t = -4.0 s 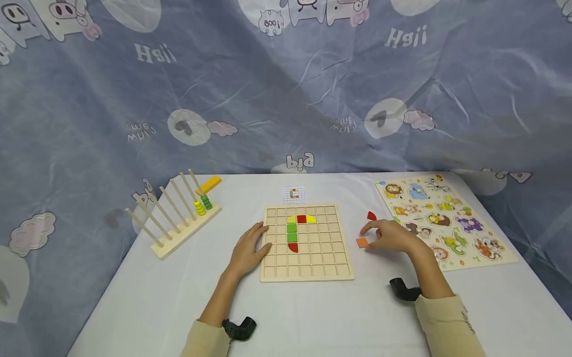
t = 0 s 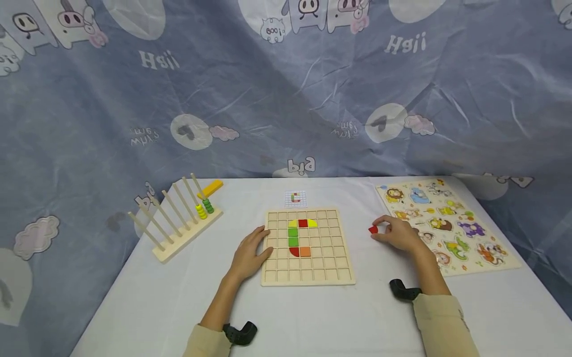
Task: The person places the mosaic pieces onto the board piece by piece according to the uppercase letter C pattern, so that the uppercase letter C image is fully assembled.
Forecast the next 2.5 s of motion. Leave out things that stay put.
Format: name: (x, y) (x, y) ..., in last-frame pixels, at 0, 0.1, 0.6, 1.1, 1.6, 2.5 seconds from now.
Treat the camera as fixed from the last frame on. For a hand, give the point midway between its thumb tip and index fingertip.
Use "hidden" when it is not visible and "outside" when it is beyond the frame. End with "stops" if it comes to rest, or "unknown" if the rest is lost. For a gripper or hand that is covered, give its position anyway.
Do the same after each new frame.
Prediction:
red quarter-circle mosaic piece: (374, 230) (376, 230) (376, 234) (372, 233) (339, 235) (315, 250)
right hand: (380, 231) (381, 232) (381, 235) (378, 234) (343, 237) (320, 254)

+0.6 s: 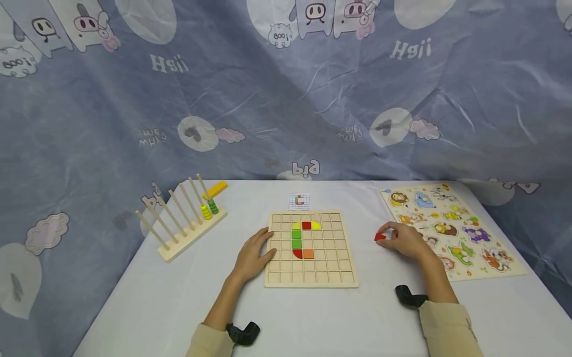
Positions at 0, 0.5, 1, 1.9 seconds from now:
red quarter-circle mosaic piece: (380, 237) (376, 236) (343, 237) (319, 252)
right hand: (385, 238) (381, 238) (347, 239) (324, 256)

